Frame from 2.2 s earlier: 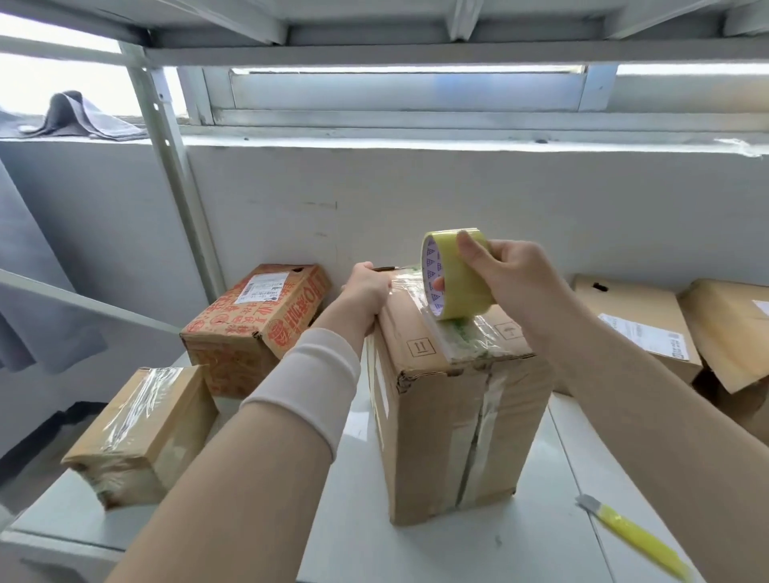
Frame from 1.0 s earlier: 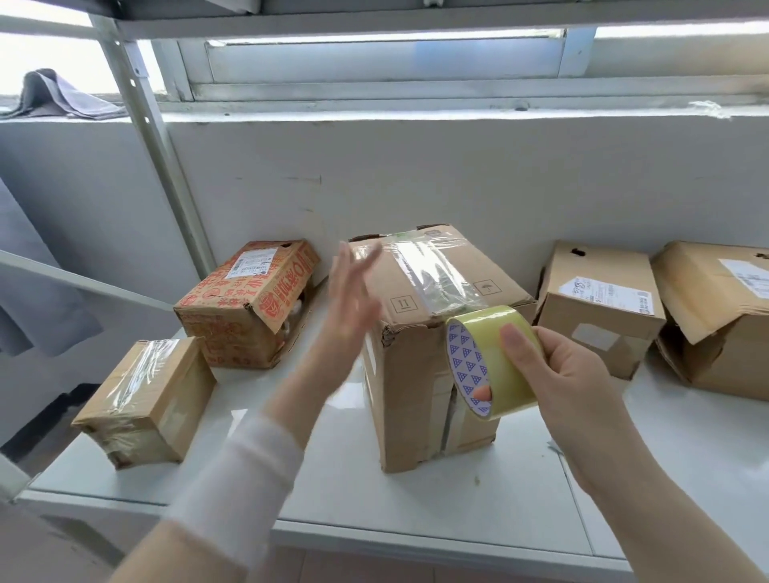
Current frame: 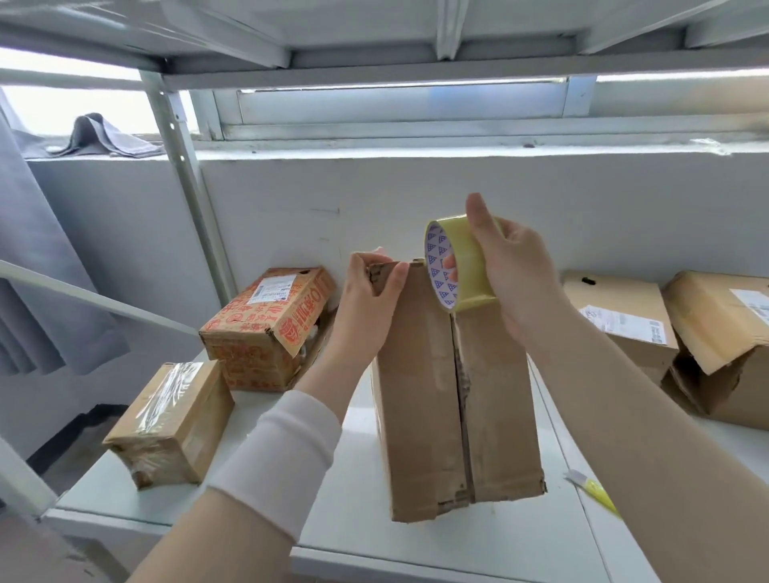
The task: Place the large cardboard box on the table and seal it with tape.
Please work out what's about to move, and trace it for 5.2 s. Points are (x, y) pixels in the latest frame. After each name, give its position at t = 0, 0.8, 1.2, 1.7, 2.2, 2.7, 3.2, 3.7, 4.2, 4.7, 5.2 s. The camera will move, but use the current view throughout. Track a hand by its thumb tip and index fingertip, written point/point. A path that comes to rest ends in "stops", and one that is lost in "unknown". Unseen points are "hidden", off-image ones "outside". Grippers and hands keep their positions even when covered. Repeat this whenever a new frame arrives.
large brown cardboard box labeled 2859: (457, 391) (428, 348) (420, 343) (425, 371) (441, 430) (444, 430) (442, 428) (452, 432) (465, 429) (433, 392) (431, 403)
roll of clear yellowish packing tape: (463, 262) (424, 229) (433, 267) (427, 278) (422, 312) (453, 348) (486, 386) (542, 482) (530, 544) (468, 485) (458, 533)
left hand: (403, 261)/(390, 262) (383, 231)/(369, 243) (373, 232)/(363, 248) (372, 256)/(362, 268) (375, 300)/(363, 319) (374, 302)/(353, 322) (376, 301)/(350, 317) (381, 302)/(356, 318) (403, 302)/(387, 284) (477, 388)/(465, 337) (476, 377)/(462, 344)
right hand: (467, 192)/(451, 231) (412, 235)/(413, 242) (431, 268)/(426, 276) (426, 272)/(421, 275) (408, 305)/(411, 312) (448, 327)/(445, 340) (488, 375)/(478, 374) (553, 435)/(514, 443) (506, 477)/(514, 500) (455, 487)/(446, 483) (441, 484)/(439, 501)

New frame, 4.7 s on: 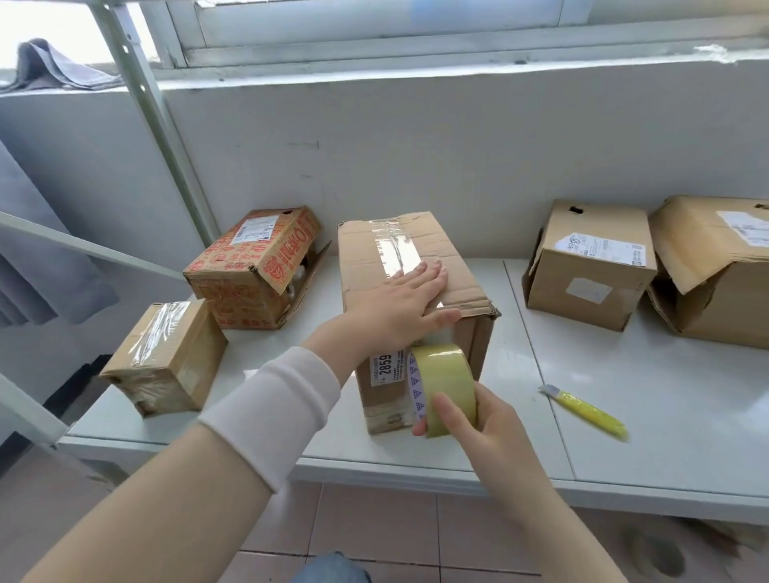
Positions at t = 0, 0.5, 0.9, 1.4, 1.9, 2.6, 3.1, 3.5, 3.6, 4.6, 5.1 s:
roll of clear yellowish packing tape: (441, 389) (434, 433) (437, 431) (442, 428) (437, 426) (444, 430) (446, 425) (430, 450) (424, 451) (457, 486) (568, 436)
yellow utility knife: (585, 411) (585, 411) (585, 411) (585, 410) (569, 404) (453, 355) (447, 351) (493, 363) (523, 359) (500, 403) (586, 384)
left hand: (454, 307)/(444, 262) (452, 295)/(439, 266) (421, 375)/(413, 365) (419, 369)/(428, 375) (411, 365)/(421, 375) (414, 361)/(420, 384) (412, 360)/(417, 383) (402, 390)/(406, 409) (396, 391)/(401, 408) (456, 411)/(454, 427) (574, 419)/(553, 371)
right hand: (428, 391)/(421, 390) (418, 393)/(417, 408) (444, 417)/(423, 425) (584, 412)/(596, 400) (586, 412)/(580, 398) (468, 353)/(452, 344) (454, 346)/(444, 342) (487, 363)/(482, 357) (508, 359)/(504, 346) (483, 377)/(475, 393) (582, 374)/(572, 358)

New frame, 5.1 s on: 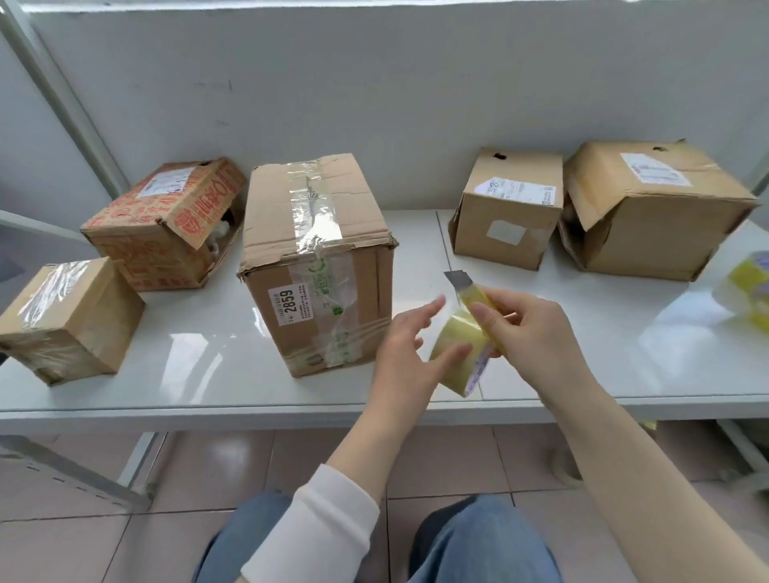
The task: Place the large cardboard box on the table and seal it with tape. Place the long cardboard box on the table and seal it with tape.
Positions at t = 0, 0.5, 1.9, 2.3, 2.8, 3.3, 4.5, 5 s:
large brown cardboard box labeled 2859: (318, 262) (318, 262) (328, 258) (334, 210) (345, 192) (339, 187) stops
roll of clear yellowish packing tape: (463, 355) (480, 315) (472, 325) stops
yellow utility knife: (476, 305) (508, 323) (516, 326) stops
long cardboard box with red print: (166, 221) (166, 221) (166, 221) (166, 221) (166, 221) (166, 221) (148, 187) (242, 357)
left hand: (468, 339)/(451, 298) (496, 324)/(490, 308) (299, 304)/(264, 257) (305, 236)/(290, 205) (317, 208)/(301, 181) (186, 209)/(177, 192) (106, 159)/(106, 188) (209, 353)/(189, 329)
right hand: (473, 297)/(468, 285) (509, 298)/(504, 314) (353, 297)/(376, 263) (353, 237)/(373, 207) (357, 209)/(380, 184) (254, 202)/(285, 179) (170, 160)/(178, 172) (292, 326)/(277, 331)

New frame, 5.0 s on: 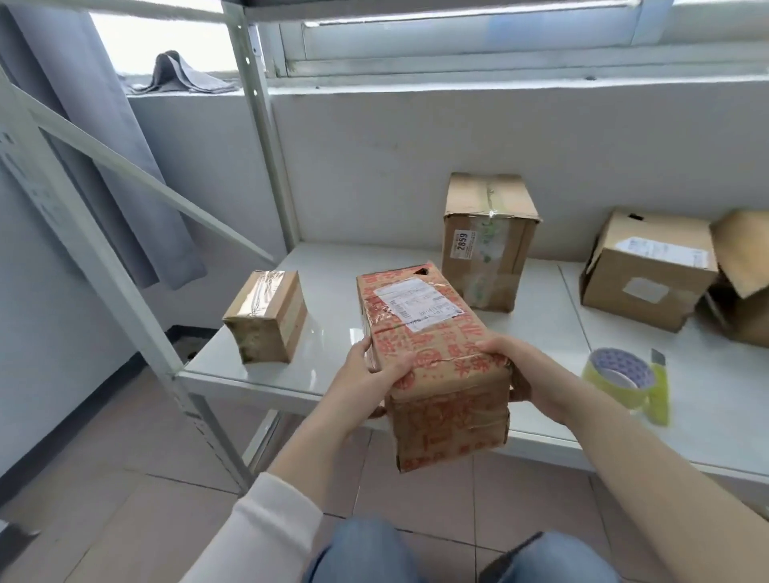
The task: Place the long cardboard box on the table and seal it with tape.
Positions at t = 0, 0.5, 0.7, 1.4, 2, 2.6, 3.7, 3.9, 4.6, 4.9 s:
long cardboard box with red print: (433, 361) (463, 357) (465, 357) (517, 372) (545, 350) (546, 344) (534, 358) (534, 358) (546, 360) (548, 362)
left hand: (416, 352)/(383, 333) (449, 355)/(404, 349) (447, 352)/(414, 350) (469, 343)/(473, 348) (505, 318)/(521, 336) (669, 322)/(657, 303) (561, 268)/(543, 265) (556, 269)/(541, 265) (544, 279)/(526, 273) (543, 288)/(518, 275)
right hand: (475, 342)/(458, 345) (521, 338)/(512, 334) (523, 336)/(511, 335) (562, 365)/(559, 378) (591, 347)/(590, 352) (668, 374)/(681, 377) (563, 274)/(558, 276) (555, 282)/(556, 279) (551, 283)/(544, 281) (550, 296)/(546, 287)

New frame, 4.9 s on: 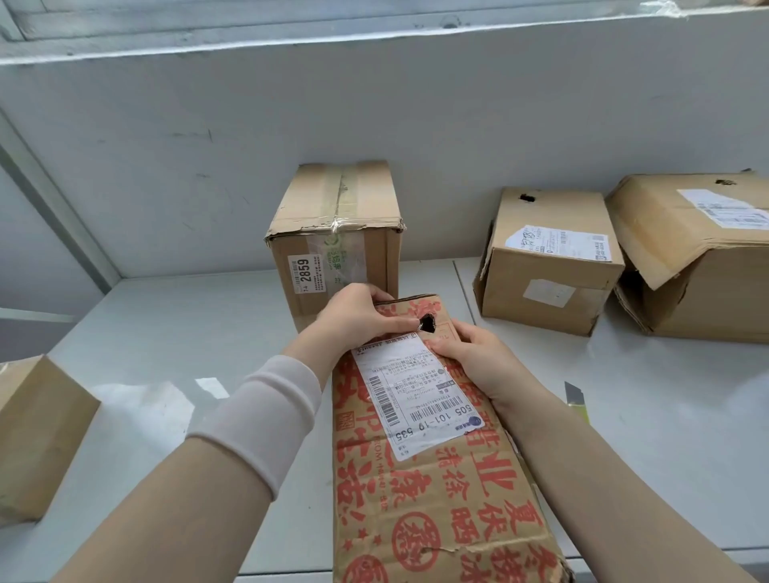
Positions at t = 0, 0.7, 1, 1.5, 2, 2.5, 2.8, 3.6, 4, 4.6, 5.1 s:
roll of clear yellowish packing tape: (532, 447) (532, 447) (532, 447) (554, 448) (606, 404) (581, 424) (590, 432) (619, 433) (594, 428) (555, 408) (504, 380)
yellow utility knife: (578, 405) (578, 405) (578, 405) (568, 434) (627, 359) (571, 319) (568, 313) (615, 338) (611, 354) (569, 435) (654, 566)
long cardboard box with red print: (430, 451) (433, 454) (439, 480) stops
left hand: (421, 322)/(391, 301) (422, 312)/(394, 302) (463, 321)/(454, 301) (566, 467)/(531, 444) (639, 367)/(580, 337) (569, 348)/(562, 336) (581, 326)/(570, 341) (606, 340)/(611, 376) (602, 337)/(610, 369) (517, 314)/(518, 337) (454, 293)/(440, 297)
right hand: (424, 340)/(417, 328) (428, 336)/(420, 326) (550, 346)/(550, 347) (587, 438)/(581, 431) (655, 355)/(639, 355) (628, 317)/(605, 315) (624, 313)/(602, 309) (646, 330)/(619, 318) (618, 346)/(606, 326) (586, 432)/(578, 423) (566, 375)/(530, 381)

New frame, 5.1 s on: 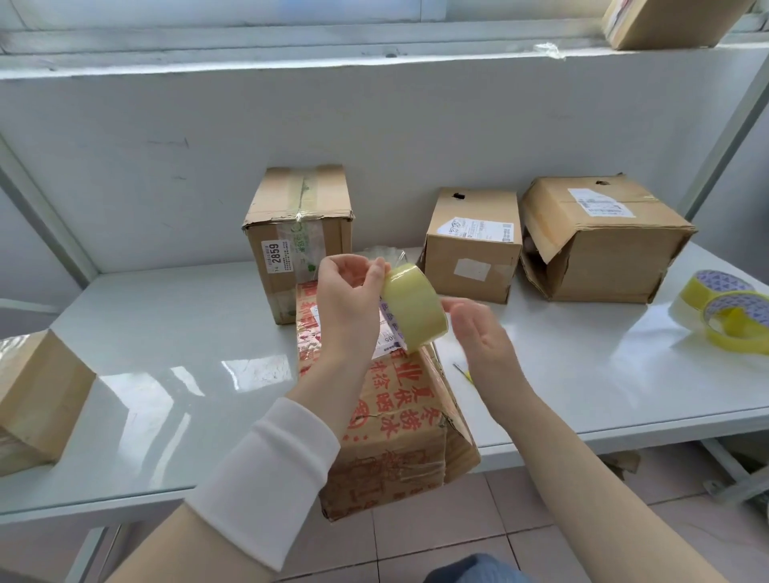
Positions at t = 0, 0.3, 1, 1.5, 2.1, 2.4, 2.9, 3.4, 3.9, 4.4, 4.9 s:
roll of clear yellowish packing tape: (412, 308) (395, 304) (382, 332) (383, 302) (406, 326) (431, 318) (408, 349) (438, 286) (432, 341) (412, 350) (410, 355)
left hand: (380, 255)/(371, 257) (376, 241)/(377, 245) (343, 193)/(338, 200) (326, 134)/(324, 140) (322, 112)/(317, 118) (301, 148)/(301, 159) (323, 172)/(321, 180) (258, 221)/(259, 229) (329, 227)/(326, 232) (363, 250)/(359, 256) (370, 263)/(359, 270)
right hand: (440, 294)/(424, 303) (385, 311)/(383, 306) (363, 353)/(364, 337) (363, 298)/(365, 297) (407, 282)/(398, 316) (428, 277)/(421, 296) (413, 306)/(387, 321) (432, 230)/(442, 271) (400, 299)/(385, 304) (383, 307)/(376, 299) (382, 313)/(376, 305)

